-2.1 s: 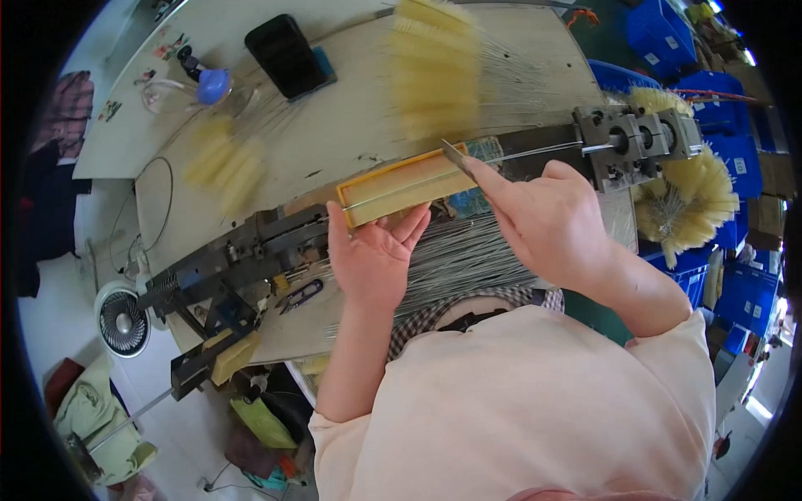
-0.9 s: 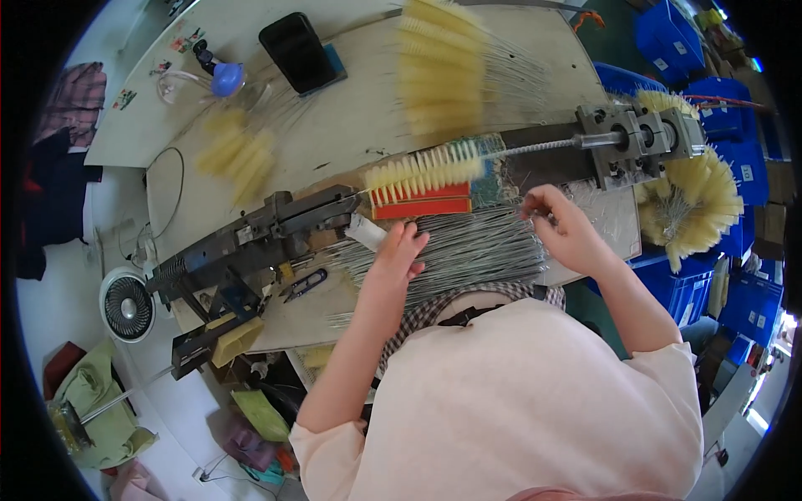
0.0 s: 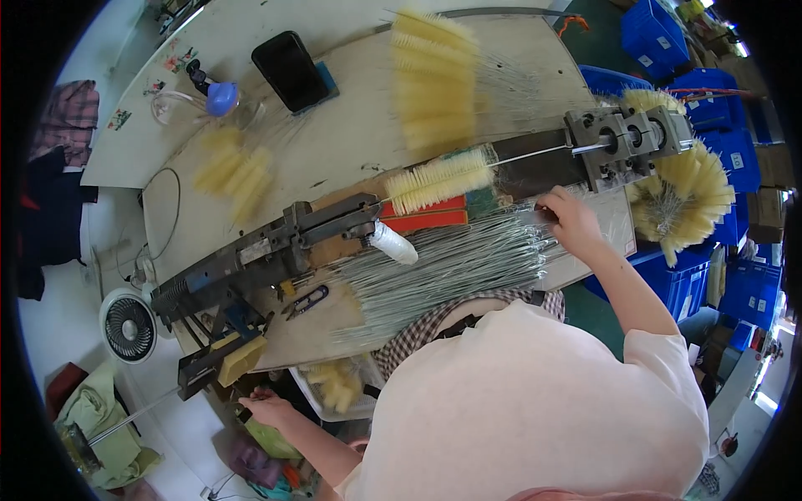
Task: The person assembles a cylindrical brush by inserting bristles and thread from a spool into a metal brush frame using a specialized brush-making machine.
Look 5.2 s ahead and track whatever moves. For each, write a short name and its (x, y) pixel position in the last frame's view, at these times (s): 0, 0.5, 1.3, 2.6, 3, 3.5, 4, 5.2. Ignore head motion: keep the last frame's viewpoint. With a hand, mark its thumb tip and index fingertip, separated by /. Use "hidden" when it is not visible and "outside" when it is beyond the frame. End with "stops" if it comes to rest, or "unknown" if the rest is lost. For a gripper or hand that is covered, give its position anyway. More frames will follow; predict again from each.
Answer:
flat metal comb: (545, 217) (495, 222) (397, 234) (555, 110) (557, 140) (415, 261) (372, 225) (444, 207)
white wrapped clamp lever: (393, 243) (393, 243) (392, 238) (400, 259) (389, 256) (377, 253) (388, 258) (354, 256)
folded metal wire: hidden hidden (314, 240) (468, 145) (497, 182) (514, 165) (498, 166) (415, 190)
left hand: (236, 399)/(251, 395) (227, 372)/(226, 342) (364, 283)/(362, 251) (409, 199)/(396, 202) (425, 224)/(409, 229) (359, 258)/(358, 242) (369, 237)/(386, 222) (270, 324)/(287, 317)
right hand: (552, 224)/(540, 207) (625, 173)/(614, 155) (404, 244)/(403, 249) (563, 113)/(530, 88) (555, 142)/(534, 126) (432, 230)/(423, 222) (387, 211)/(372, 206) (468, 203)/(453, 192)

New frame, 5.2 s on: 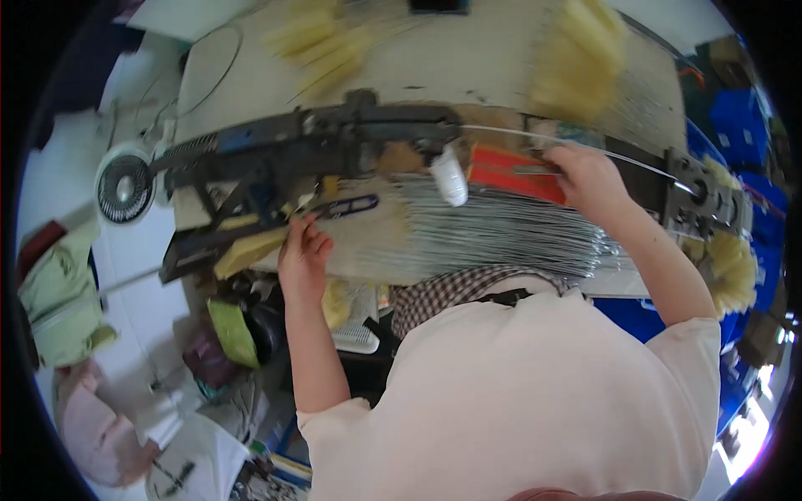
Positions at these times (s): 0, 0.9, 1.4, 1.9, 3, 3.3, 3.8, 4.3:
red and yellow bristle tray: (516, 174) (614, 172) (624, 164) (618, 180) (530, 132) (541, 139) (527, 130) (537, 133)
flat metal comb: (536, 169) (647, 140) (672, 138) (648, 139) (572, 139) (568, 107) (558, 121) (546, 137)
bunch of yellow bristles: hidden hidden (595, 207) hidden (506, 135) (502, 143) (500, 142) (515, 139)
left hand: (293, 218)/(315, 217) (589, 164)/(595, 177) (585, 216)/(572, 225) (588, 199)/(575, 204) (502, 145)/(516, 160) (493, 134)/(519, 161) (425, 121)/(509, 124) (434, 113)/(514, 120)
right hand: (562, 177)/(551, 160) (654, 176)/(638, 157) (664, 153)/(648, 130) (648, 169)/(634, 158) (586, 146)/(563, 119) (562, 124)/(557, 126) (581, 176)/(563, 160) (598, 153)/(590, 144)

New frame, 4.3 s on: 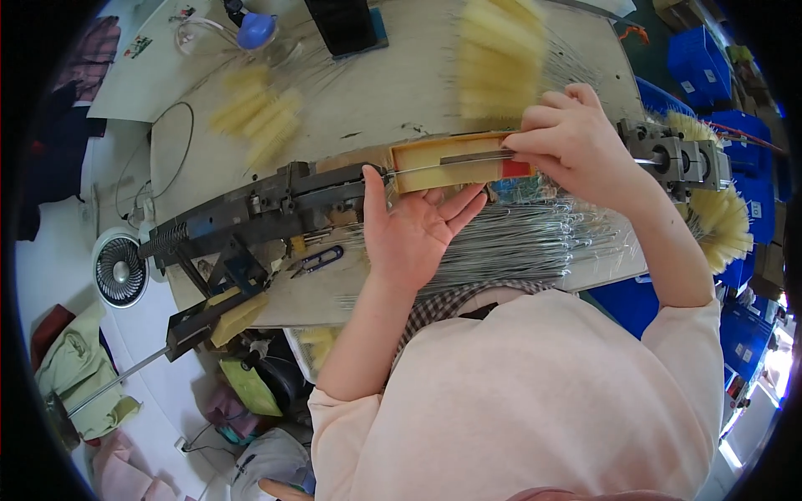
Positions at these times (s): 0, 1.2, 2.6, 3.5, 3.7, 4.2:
red and yellow bristle tray: (459, 160) (442, 162) (472, 157) (482, 168) (482, 185) (478, 188)
flat metal comb: (476, 157) (431, 163) (525, 164) (518, 151) (575, 158) (570, 231)
yellow twisted-wire brush: hidden hidden hidden (490, 164) (512, 162) (512, 162)
left hand: (360, 168)/(443, 148) (362, 167)/(439, 145) (365, 168)/(433, 150) (382, 159)/(438, 153) (410, 170)/(435, 165) (274, 333)/(277, 321)
right hand: (534, 157)/(522, 151) (497, 165)/(485, 159) (556, 200)/(542, 174) (557, 222)/(539, 165) (592, 204)/(596, 163) (577, 240)/(574, 219)

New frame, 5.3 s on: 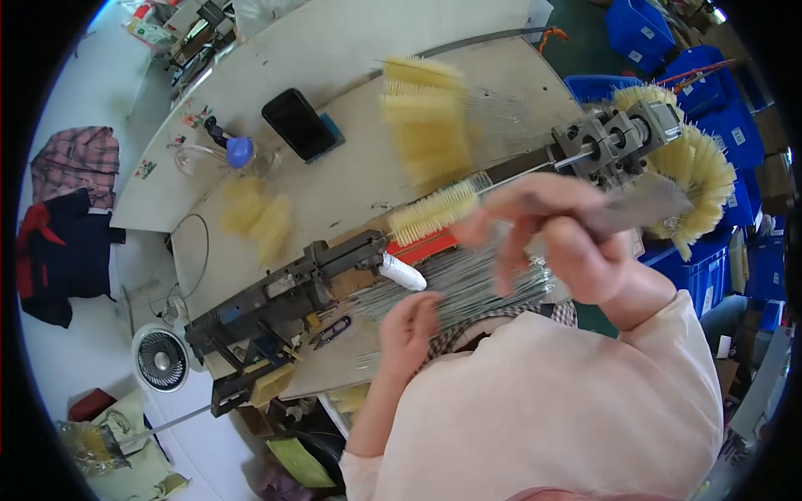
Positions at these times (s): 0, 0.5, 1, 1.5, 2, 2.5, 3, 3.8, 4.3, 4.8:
red and yellow bristle tray: (424, 247) (424, 247) (424, 247) (424, 247) (424, 247) (424, 247) (424, 247) (424, 247) (434, 235) (464, 224)
flat metal comb: (633, 208) (451, 249) (515, 151) (515, 74) (553, 162) (427, 285) (388, 253) (415, 304) (475, 219) (519, 171)
white wrapped clamp lever: (402, 272) (421, 268) (379, 287) (393, 272) (391, 274) (388, 276) (396, 284) (374, 282) stops
yellow twisted-wire brush: (434, 213) (434, 213) (443, 160) hidden hidden hidden hidden hidden hidden hidden
folded metal wire: hidden (530, 276) (505, 229) (473, 204) (499, 206) (519, 183) (512, 182) (424, 220) stops
left hand: (415, 310)/(407, 290) (439, 295)/(418, 267) (427, 318)/(391, 291) (403, 286)/(398, 283) (439, 251)/(427, 252) (379, 283)/(373, 271) (395, 268)/(399, 245) (404, 276)/(370, 260) (302, 351)/(320, 344) (375, 303)/(393, 309)
right hand: (545, 229)/(509, 227) (447, 261)/(453, 258) (532, 140)/(515, 135) (516, 80)/(501, 66) (562, 171)/(539, 162) (444, 253)/(431, 250) (401, 240)/(382, 235) (421, 284)/(387, 265) (489, 212)/(465, 197) (513, 192)/(498, 181)

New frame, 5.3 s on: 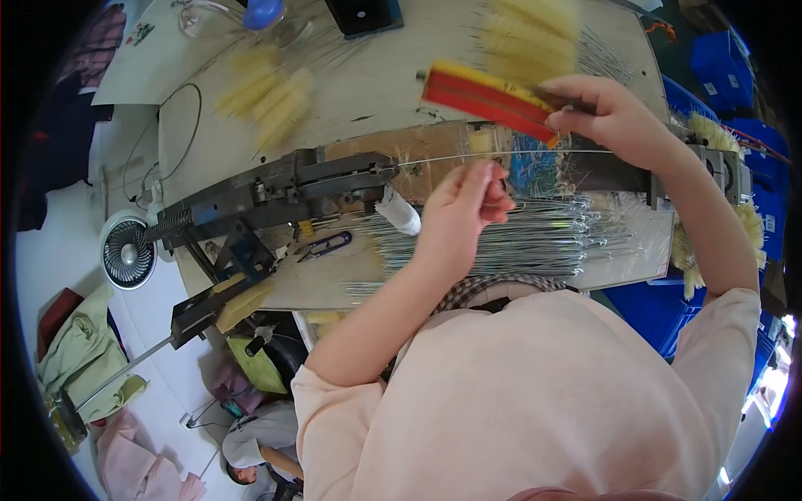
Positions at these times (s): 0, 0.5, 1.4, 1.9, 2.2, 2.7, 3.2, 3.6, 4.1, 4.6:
red and yellow bristle tray: (491, 100) (494, 151) (462, 150) (458, 151) (455, 152) (458, 151) stops
flat metal comb: (564, 100) (532, 106) (459, 154) (465, 139) (465, 151) (452, 152) (488, 151) (485, 141) (461, 150) (466, 149)
bunch of yellow bristles: (481, 144) (456, 167) (448, 161) (454, 161) (458, 162) (454, 162) (468, 159) (471, 160) (455, 162) (458, 160)
left hand: (481, 161)/(498, 175) (450, 165)/(479, 188) (369, 158)/(460, 136) unknown
right hand: (548, 116)/(539, 98) (525, 133)/(519, 128) (522, 154)/(504, 145) (531, 146)/(527, 143) (531, 160)/(517, 152) (514, 156)/(510, 150) (552, 155)/(533, 146) (546, 155)/(532, 142) (520, 155)/(513, 146) (526, 154)/(512, 141)

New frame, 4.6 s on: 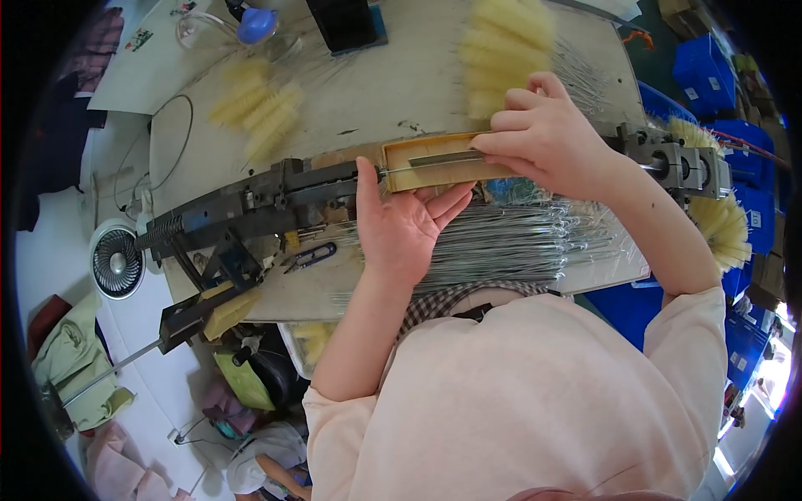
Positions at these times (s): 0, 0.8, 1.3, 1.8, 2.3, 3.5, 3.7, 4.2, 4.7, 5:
red and yellow bristle tray: (444, 160) (465, 158) (459, 159) (468, 180) (468, 192) stops
flat metal comb: (446, 158) (506, 180) (508, 151) (537, 157) (561, 226) (578, 228) (661, 213) (514, 195) (534, 174) (570, 165)
white wrapped clamp lever: hidden hidden hidden hidden (395, 213) (395, 213) (395, 213) (395, 213) (419, 214) (330, 241)
yellow twisted-wire brush: hidden hidden hidden (467, 157) (467, 157) (467, 157) (467, 157) (467, 157) (469, 160) (471, 139)
left hand: (356, 162)/(435, 146) (354, 164)/(423, 146) (360, 163)/(428, 148) (384, 163)/(430, 159) (297, 289)/(311, 266) (205, 312)/(212, 290) (246, 312)/(255, 287) (377, 268)/(385, 261) (464, 251)/(464, 217) (372, 281)/(324, 250)
right hand: (504, 160)/(490, 148) (553, 220)/(534, 187) (548, 226)/(526, 170) (555, 213)/(553, 154) (568, 236)/(568, 215) (569, 234)/(576, 225) (642, 217)/(636, 214) (496, 199)/(482, 187) (529, 186)/(518, 163) (594, 151)/(582, 143)

